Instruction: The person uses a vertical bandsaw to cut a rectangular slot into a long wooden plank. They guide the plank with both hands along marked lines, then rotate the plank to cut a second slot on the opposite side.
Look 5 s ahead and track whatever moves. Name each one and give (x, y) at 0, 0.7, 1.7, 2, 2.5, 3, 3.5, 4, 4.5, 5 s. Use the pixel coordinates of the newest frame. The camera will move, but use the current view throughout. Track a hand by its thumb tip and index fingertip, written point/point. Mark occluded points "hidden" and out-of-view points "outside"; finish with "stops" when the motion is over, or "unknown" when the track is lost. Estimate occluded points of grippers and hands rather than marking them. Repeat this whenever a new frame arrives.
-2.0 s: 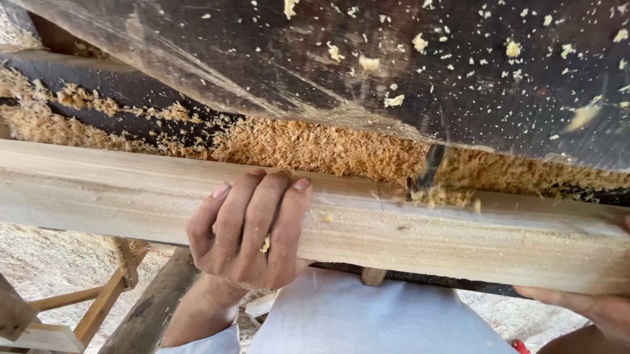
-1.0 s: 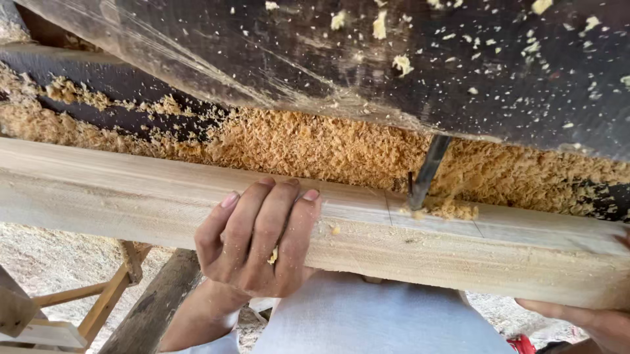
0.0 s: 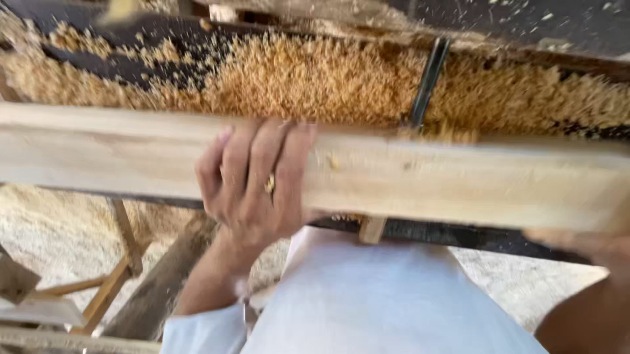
long pale wooden plank: (320, 171) (335, 183) (326, 164) (335, 181) (335, 175) (328, 160) (345, 180) (348, 177) (351, 170) (346, 167)
left hand: (329, 151)/(301, 128) (320, 157)/(318, 156) (321, 146)/(303, 131) (328, 159)/(316, 140) (322, 153)/(314, 140) (336, 159)/(304, 129) (322, 158)/(326, 152) (328, 153)/(331, 145) (332, 147)/(334, 132) (355, 158)/(324, 117)

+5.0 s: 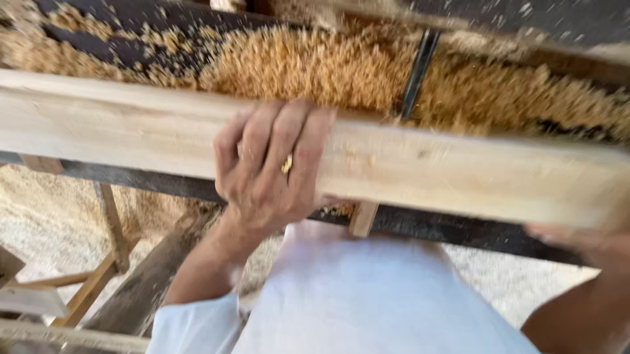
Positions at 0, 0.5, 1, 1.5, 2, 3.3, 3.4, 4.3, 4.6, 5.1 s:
long pale wooden plank: (337, 159) (329, 167) (320, 159) (334, 146) (324, 162) (267, 157) (265, 141) (277, 156) (276, 137) (306, 164)
left hand: (345, 151)/(317, 110) (326, 141)/(312, 118) (338, 155)/(309, 115) (324, 123)/(319, 95) (332, 131)/(313, 96) (272, 125)/(255, 108) (279, 143)/(245, 112) (298, 152)/(262, 94) (304, 157)/(258, 103) (320, 151)/(287, 111)

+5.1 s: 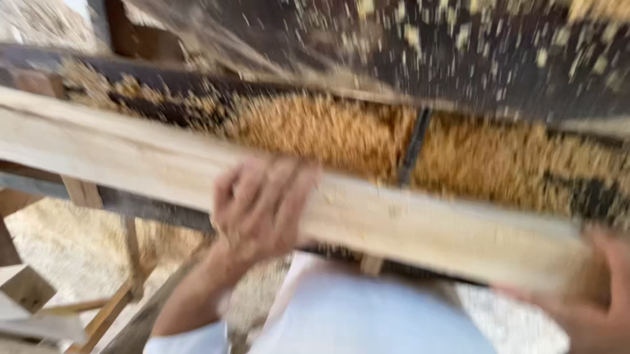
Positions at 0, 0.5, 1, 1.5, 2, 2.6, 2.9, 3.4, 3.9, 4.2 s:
long pale wooden plank: (320, 208) (290, 190) (291, 199) (327, 202) (304, 192) (302, 186) (301, 181) (295, 127) (262, 107) (309, 169)
left hand: (333, 200)/(304, 163) (314, 203)/(278, 161) (325, 200)/(288, 155) (314, 166)/(309, 145) (318, 188)/(295, 146) (306, 175)/(290, 142) (326, 259)/(283, 173) outside outside (315, 232)/(282, 178)
right hand: (501, 295)/(561, 231) (495, 284)/(544, 232) (486, 284)/(537, 228) (501, 289)/(549, 230) (499, 288)/(539, 219) (495, 266)/(558, 214) (489, 247)/(560, 209) (483, 236)/(549, 199) (570, 262)/outside (586, 276)/outside

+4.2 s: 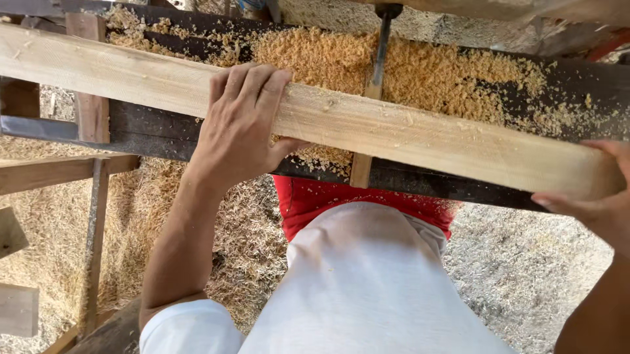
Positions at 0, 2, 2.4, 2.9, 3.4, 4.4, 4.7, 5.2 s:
long pale wooden plank: (298, 112) (314, 144) (290, 139) (269, 131) (267, 128) (272, 118) (274, 133) (274, 131)
left hand: (305, 152)/(282, 82) (327, 170)/(291, 99) (316, 159)/(282, 98) (290, 142)/(261, 103) (291, 128)/(260, 88) (295, 123)/(261, 81) (296, 132)/(266, 90) (301, 128)/(266, 92)
right hand: (530, 202)/(577, 161) (582, 166)/(567, 169) (559, 165)/(543, 159) (530, 165)/(516, 160) (499, 175)/(510, 147) (520, 144)/(521, 135) (553, 156)/(526, 148) (520, 159)/(516, 144)

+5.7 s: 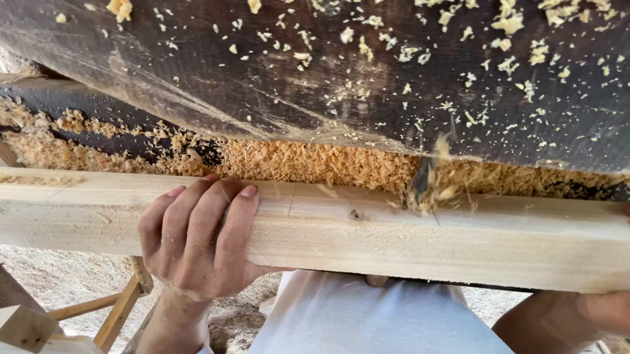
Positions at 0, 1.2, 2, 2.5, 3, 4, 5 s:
long pale wooden plank: (271, 226) (283, 228) (291, 231) (294, 232) (288, 223) (300, 235) (310, 242)
left hand: (306, 254)/(248, 193) (312, 254)/(262, 192) (314, 255)/(270, 195) (317, 251)/(270, 196) (313, 248)/(265, 191) (319, 257)/(279, 197) (304, 231)/(288, 204)
right hand: (601, 247)/(607, 225) (566, 251)/(584, 225) (560, 253)/(584, 224) (552, 249)/(580, 218) unknown

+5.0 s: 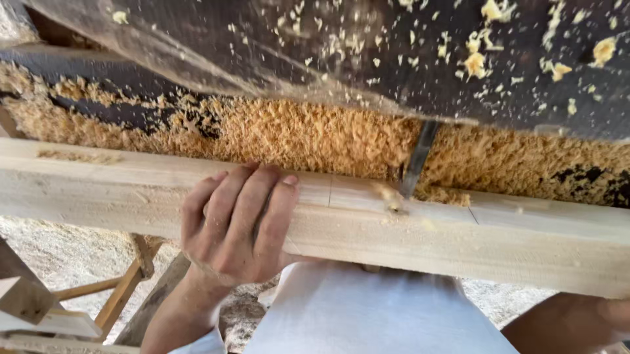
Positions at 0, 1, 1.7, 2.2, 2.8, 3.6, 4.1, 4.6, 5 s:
long pale wooden plank: (307, 216) (307, 218) (311, 207) (311, 222) (321, 214) (328, 226) (332, 215) (338, 201) (337, 217)
left hand: (302, 205)/(286, 177) (336, 239)/(289, 171) (329, 228)/(289, 165) (328, 221)/(294, 170) (331, 218)/(303, 172) (347, 251)/(308, 171) (346, 234)/(315, 175) (312, 180)/(310, 159) (360, 248)/(317, 174)

